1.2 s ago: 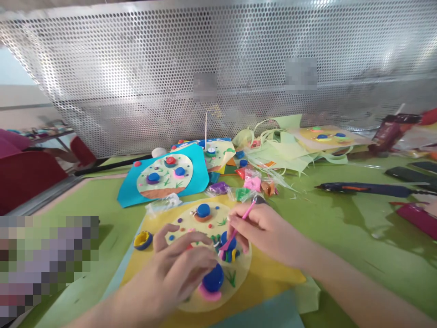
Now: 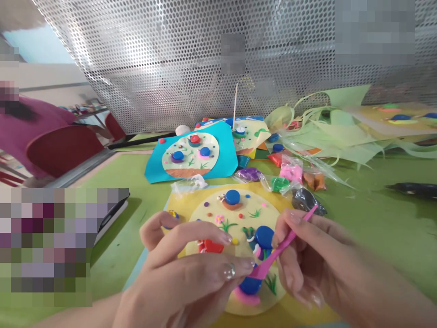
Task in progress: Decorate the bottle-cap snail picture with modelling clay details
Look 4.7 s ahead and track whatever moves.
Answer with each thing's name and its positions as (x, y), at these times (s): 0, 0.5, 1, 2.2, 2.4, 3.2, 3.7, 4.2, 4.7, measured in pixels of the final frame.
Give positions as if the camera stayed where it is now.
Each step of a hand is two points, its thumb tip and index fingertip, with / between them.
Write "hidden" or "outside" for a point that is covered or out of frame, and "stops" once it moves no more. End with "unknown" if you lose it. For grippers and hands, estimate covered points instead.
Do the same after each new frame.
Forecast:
pink plastic sculpting tool: (285, 242) (284, 242) (283, 245) (216, 203) (212, 206) (216, 205) (219, 204) stops
left hand: (223, 262)/(243, 266) (231, 271)/(240, 273) (222, 276)/(241, 280) (164, 233)/(187, 200) (170, 233)/(191, 197) (178, 234)/(199, 204) (178, 235)/(199, 203) (181, 236)/(201, 200) (181, 239)/(199, 197)
right hand: (277, 214)/(282, 254) (275, 218)/(280, 258) (274, 218)/(276, 261) (203, 197)/(213, 219) (202, 201)/(212, 230) unknown

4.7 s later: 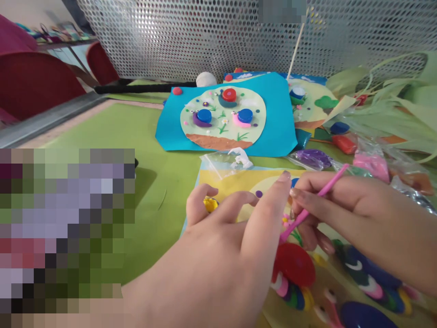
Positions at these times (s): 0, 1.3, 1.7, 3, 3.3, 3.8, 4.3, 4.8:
pink plastic sculpting tool: (313, 204) (311, 206) (310, 205) (309, 205) (328, 205) (324, 210) stops
left hand: (245, 252)/(281, 184) (239, 252)/(277, 181) (247, 252)/(276, 178) (236, 247)/(267, 182) (231, 248)/(269, 175) (235, 252)/(273, 181) (237, 247)/(271, 181) (241, 245)/(270, 185)
right hand: (283, 189)/(301, 225) (293, 188)/(313, 245) (295, 190)/(314, 248) (286, 186)/(305, 242) (301, 197)/(313, 237) (292, 203)/(305, 232) (294, 204)/(309, 235) (294, 203)/(304, 232)

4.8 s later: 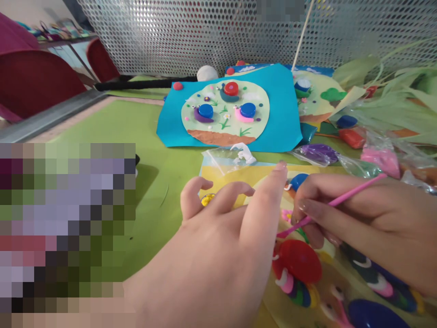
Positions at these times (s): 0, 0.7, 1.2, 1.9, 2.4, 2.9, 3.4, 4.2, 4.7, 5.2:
pink plastic sculpting tool: (331, 205) (337, 201) (332, 202) (335, 200) (328, 199) (322, 198) (326, 199) (331, 198) (338, 199) (344, 207)
left hand: (245, 241)/(275, 180) (246, 242)/(282, 183) (240, 243)/(275, 182) (238, 251)/(284, 184) (240, 241)/(278, 179) (237, 248)/(280, 181) (242, 244)/(278, 183) (240, 247)/(286, 178) (243, 242)/(282, 176) (247, 244)/(283, 169)
right hand: (300, 199)/(310, 228) (304, 197)/(319, 233) (306, 192)/(311, 226) (309, 193)/(319, 225) (303, 190)/(320, 232) (283, 183)/(303, 217) (302, 187)/(325, 246) (305, 188)/(328, 244) (316, 188)/(338, 244) unknown

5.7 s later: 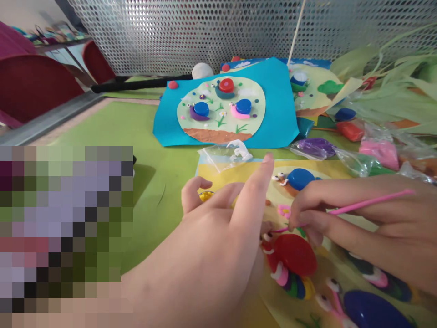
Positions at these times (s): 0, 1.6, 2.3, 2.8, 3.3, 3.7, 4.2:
pink plastic sculpting tool: (343, 210) (337, 207) (334, 211) (333, 210) (337, 208) (339, 205) hidden
left hand: (240, 236)/(274, 168) (230, 235)/(268, 159) (232, 233)/(274, 161) (232, 240)/(276, 186) (236, 231)/(280, 159) (241, 238)/(276, 176) unknown

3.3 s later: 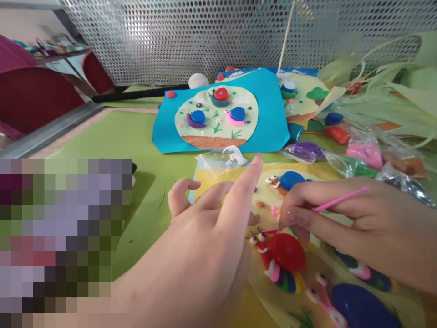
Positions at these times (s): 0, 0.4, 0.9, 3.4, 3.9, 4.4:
pink plastic sculpting tool: (319, 207) (321, 205) hidden (436, 151) outside hidden
small bag of black clay: (403, 185) (403, 185) hidden outside outside hidden
left hand: (231, 232)/(267, 165) (235, 238)/(265, 180) (232, 231)/(306, 171) unknown

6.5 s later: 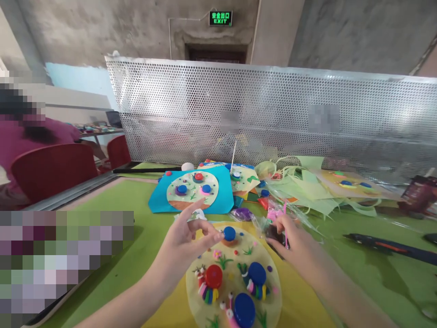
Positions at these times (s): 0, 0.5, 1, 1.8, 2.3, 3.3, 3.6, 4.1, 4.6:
pink plastic sculpting tool: (285, 224) (278, 236) (269, 255) (270, 256) (279, 243) (277, 239) (274, 243) (274, 248) (263, 239)
small bag of black clay: (272, 233) (282, 241) (298, 254) stops
left hand: (222, 227)/(206, 201) (227, 236)/(205, 202) (245, 278)/(226, 215) (252, 317)/(258, 246) (247, 312)/(252, 238) (247, 307)/(265, 247) (249, 314)/(269, 255) (244, 306)/(267, 259) (254, 312)/(279, 274)
right hand: (271, 234)/(277, 234) (259, 249)/(261, 230) (240, 290)/(252, 263) (249, 292)/(255, 262) (244, 287)/(252, 247) (248, 278)/(250, 236) (250, 280)/(247, 241) (251, 282)/(246, 243) (250, 293)/(243, 249)

